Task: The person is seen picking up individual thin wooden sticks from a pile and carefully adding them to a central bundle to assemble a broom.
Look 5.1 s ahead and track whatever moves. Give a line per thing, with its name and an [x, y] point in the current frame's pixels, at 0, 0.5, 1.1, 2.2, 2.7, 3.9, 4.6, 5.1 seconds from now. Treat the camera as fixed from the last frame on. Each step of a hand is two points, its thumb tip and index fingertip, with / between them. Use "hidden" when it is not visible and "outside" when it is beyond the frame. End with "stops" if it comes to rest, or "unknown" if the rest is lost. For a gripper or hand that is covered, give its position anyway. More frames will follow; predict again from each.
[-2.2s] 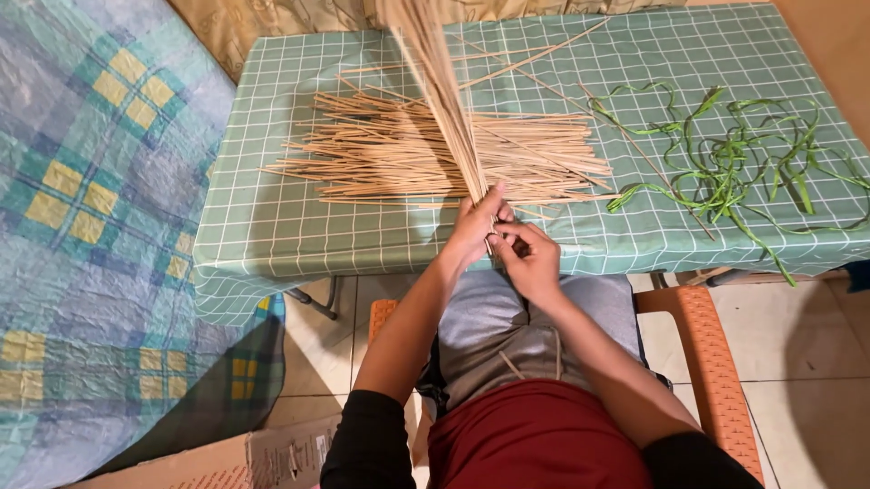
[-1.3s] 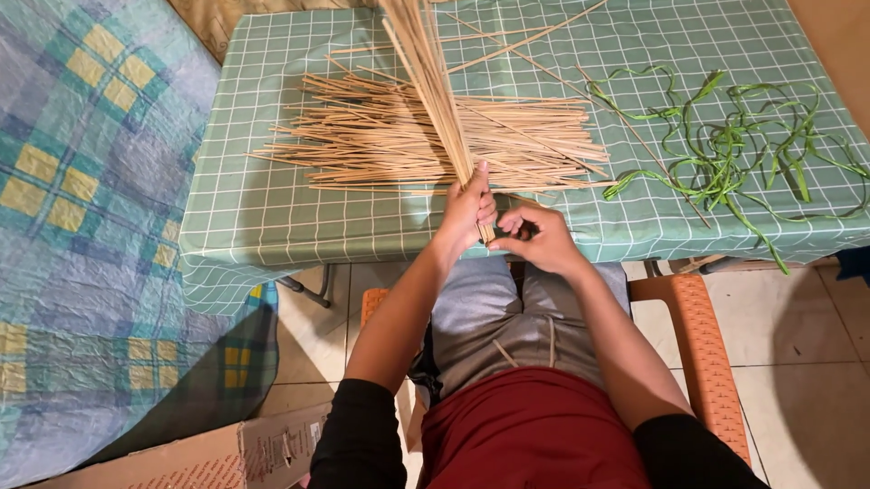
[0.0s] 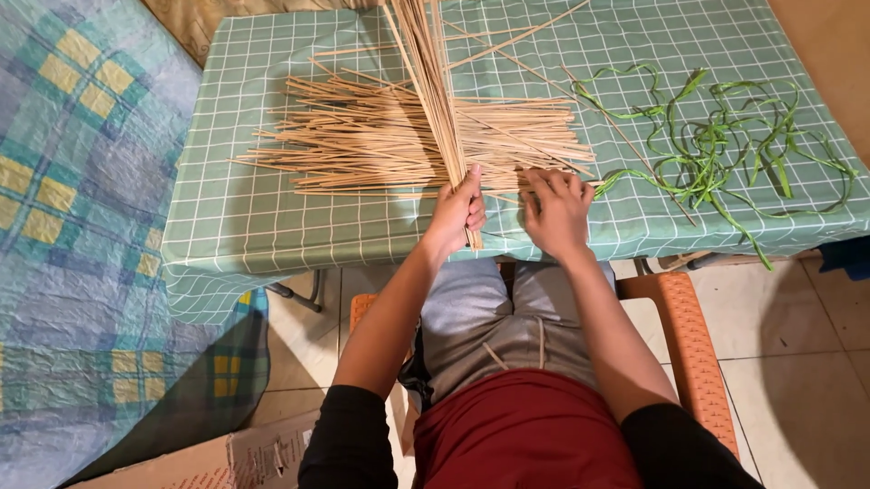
bundle of thin wooden sticks: [440, 115] [437, 115] [437, 114] [423, 114] [422, 114] [422, 116] [417, 119] [426, 120]
thin wooden stick: hidden hidden [476, 146] [428, 111] [421, 125] [429, 138] [421, 131] hidden
left hand: [477, 163]/[475, 196] [476, 162]/[476, 195] [475, 162]/[476, 195] [481, 167]/[482, 188] [483, 174]/[478, 203] [461, 159]/[463, 193] [456, 157]/[459, 190] [465, 161]/[463, 194]
right hand: [526, 197]/[527, 176] [548, 186]/[542, 185] [563, 181]/[558, 180] [482, 231]/[478, 205] [486, 231]/[485, 224] [484, 271]/[489, 228] [478, 257]/[493, 230] [475, 249]/[490, 235]

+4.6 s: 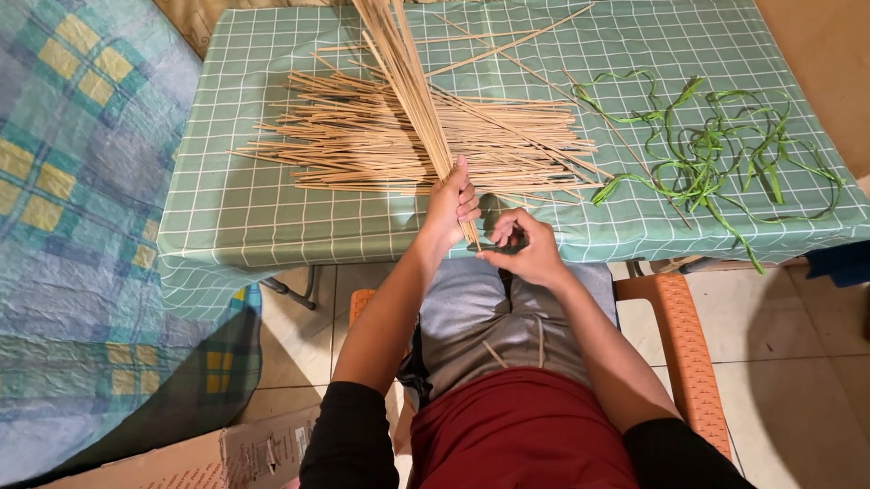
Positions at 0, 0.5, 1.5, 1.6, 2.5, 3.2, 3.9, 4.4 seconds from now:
bundle of thin wooden sticks: [423, 115] [432, 116] [437, 112] [437, 112] [440, 108] [445, 108] stops
thin wooden stick: hidden hidden hidden hidden hidden [476, 94] [463, 105] [462, 108]
left hand: [461, 154]/[462, 187] [470, 159]/[467, 192] [476, 162]/[471, 194] [476, 162]/[471, 195] [482, 166]/[472, 199] [478, 161]/[483, 191] [496, 168]/[489, 198] [484, 174]/[476, 199]
right hand: [480, 255]/[496, 228] [477, 247]/[493, 232] [530, 206]/[526, 198] [526, 209]/[525, 198] [561, 200]/[548, 189] [504, 216]/[502, 206] [493, 224]/[490, 216] [492, 224]/[494, 217]

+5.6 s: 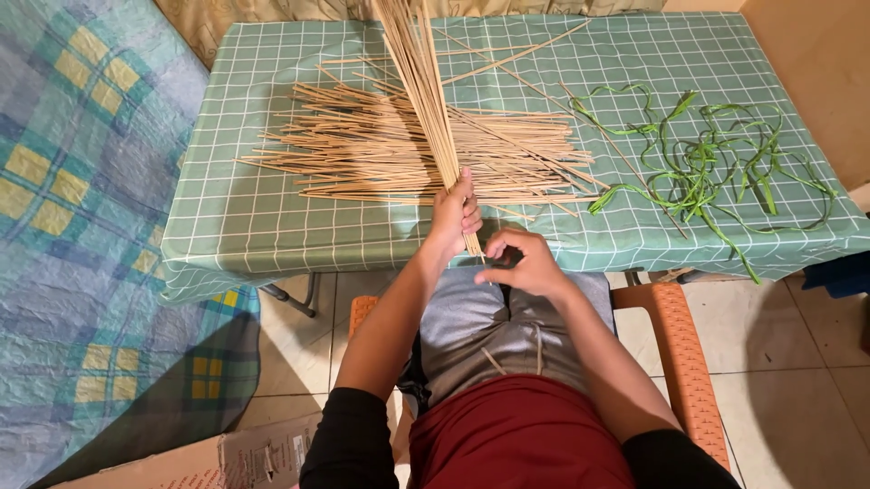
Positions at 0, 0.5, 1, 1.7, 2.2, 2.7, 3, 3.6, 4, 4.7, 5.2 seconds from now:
bundle of thin wooden sticks: [434, 122] [432, 121] [436, 121] [445, 122] [450, 116] stops
thin wooden stick: [440, 139] [444, 158] [444, 149] hidden hidden hidden hidden hidden hidden hidden hidden
left hand: [467, 167]/[469, 198] [463, 166]/[467, 194] [472, 170]/[467, 196] [479, 176]/[473, 200] stops
right hand: [476, 276]/[490, 256] [488, 295]/[490, 261] [482, 286]/[494, 259] [476, 259]/[493, 247] [527, 202]/[534, 189] [539, 190]/[544, 188] [557, 187]/[558, 188] [551, 188]/[561, 178] [561, 183]/[562, 168] [561, 187]/[558, 187] [558, 188]/[558, 185]

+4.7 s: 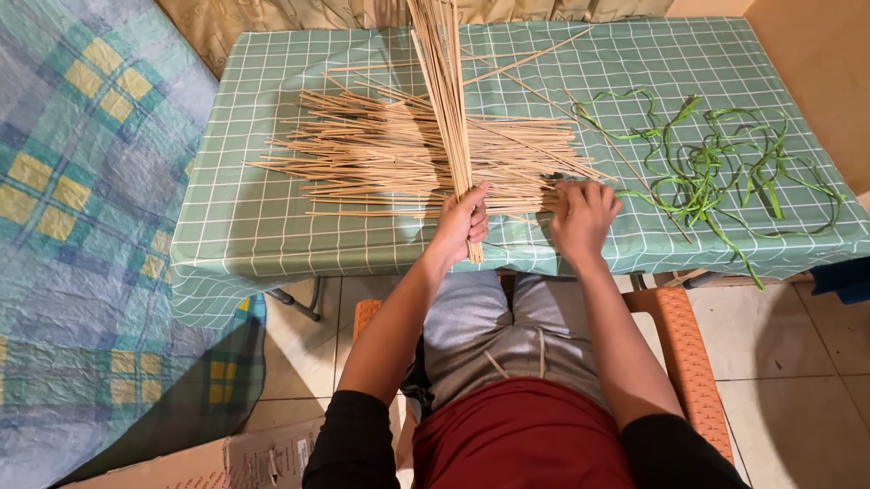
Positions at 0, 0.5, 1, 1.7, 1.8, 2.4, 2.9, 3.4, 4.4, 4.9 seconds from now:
thin wooden stick: hidden [544, 104] [454, 111] hidden hidden hidden hidden hidden hidden hidden
left hand: [485, 183]/[477, 206] [480, 180]/[477, 205] [494, 184]/[485, 205] [470, 171]/[473, 203] [472, 173]/[474, 203] [485, 181]/[483, 209] [484, 180]/[482, 206] [484, 180]/[482, 207] [449, 171]/[483, 206] [443, 169]/[477, 202]
right hand: [562, 192]/[560, 193] [559, 194]/[559, 191] [486, 225]/[482, 220] [481, 255]/[491, 209] [478, 271]/[489, 203] [474, 276]/[477, 214] [465, 268]/[475, 212] [476, 265]/[481, 213] [464, 264]/[475, 216] [512, 214]/[514, 198]

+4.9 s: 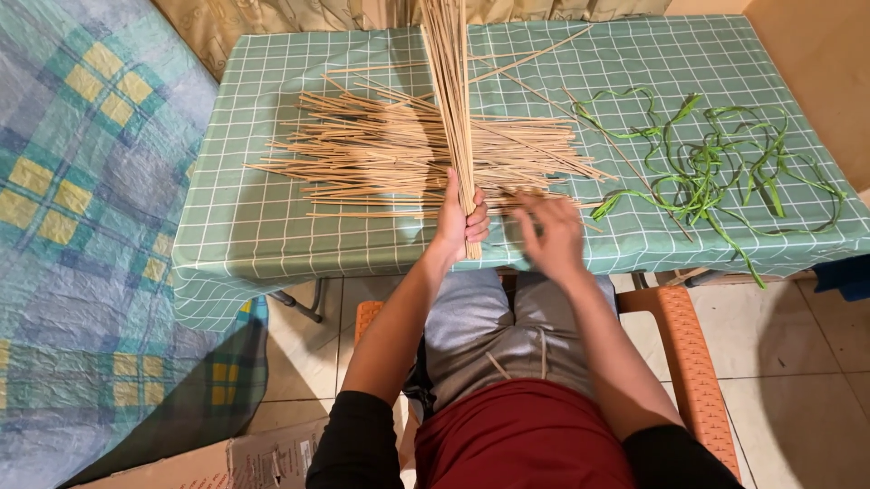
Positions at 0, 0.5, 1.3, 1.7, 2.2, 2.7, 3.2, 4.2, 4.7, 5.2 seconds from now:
bundle of thin wooden sticks: [457, 125] [458, 124] [458, 123] [456, 122] [442, 124] [429, 128] [426, 127] [451, 127] [431, 130] [388, 131]
thin wooden stick: hidden hidden [519, 118] [443, 165] [443, 170] [445, 172] [445, 169] hidden hidden hidden
left hand: [444, 169]/[478, 202] [447, 169]/[479, 202] [448, 171]/[480, 204] [490, 176]/[488, 201] [484, 178]/[481, 208] [473, 175]/[476, 202] [475, 180]/[467, 197] [484, 180]/[480, 205] [457, 162]/[460, 195] [422, 155]/[427, 186]
right hand: [514, 214]/[515, 197] [543, 209]/[543, 206] [548, 207]/[549, 184] [489, 230]/[487, 216] [481, 244]/[488, 218] [513, 277]/[501, 222] [507, 301]/[486, 231] [481, 265]/[490, 245] [522, 212]/[526, 200] [531, 207]/[531, 207]

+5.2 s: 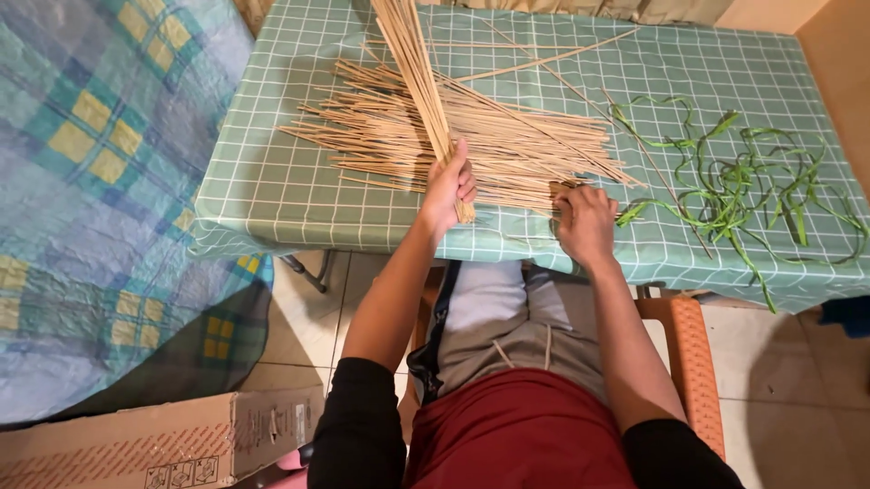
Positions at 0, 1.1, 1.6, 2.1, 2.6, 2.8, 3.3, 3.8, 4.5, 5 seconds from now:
bundle of thin wooden sticks: [430, 106] [446, 104] [449, 107] [451, 107] [453, 109] [452, 111] [453, 112] [457, 107] [456, 107] [447, 107]
thin wooden stick: hidden hidden hidden hidden hidden hidden hidden [558, 85] [460, 121] [455, 125]
left hand: [461, 136]/[460, 168] [483, 145]/[472, 171] [489, 151]/[473, 173] [493, 154]/[474, 172] [495, 155]/[475, 174] [493, 155]/[473, 172] [496, 159]/[474, 173] [498, 157]/[484, 175] [492, 155]/[483, 177] [487, 153]/[477, 175]
right hand: [556, 203]/[557, 203] [555, 207]/[551, 202] [555, 207]/[552, 203] [555, 208]/[552, 205] [588, 199]/[577, 193] [584, 196]/[575, 193] [587, 194]/[578, 194] [588, 188]/[586, 169] [485, 199]/[486, 180] [548, 190]/[546, 177]

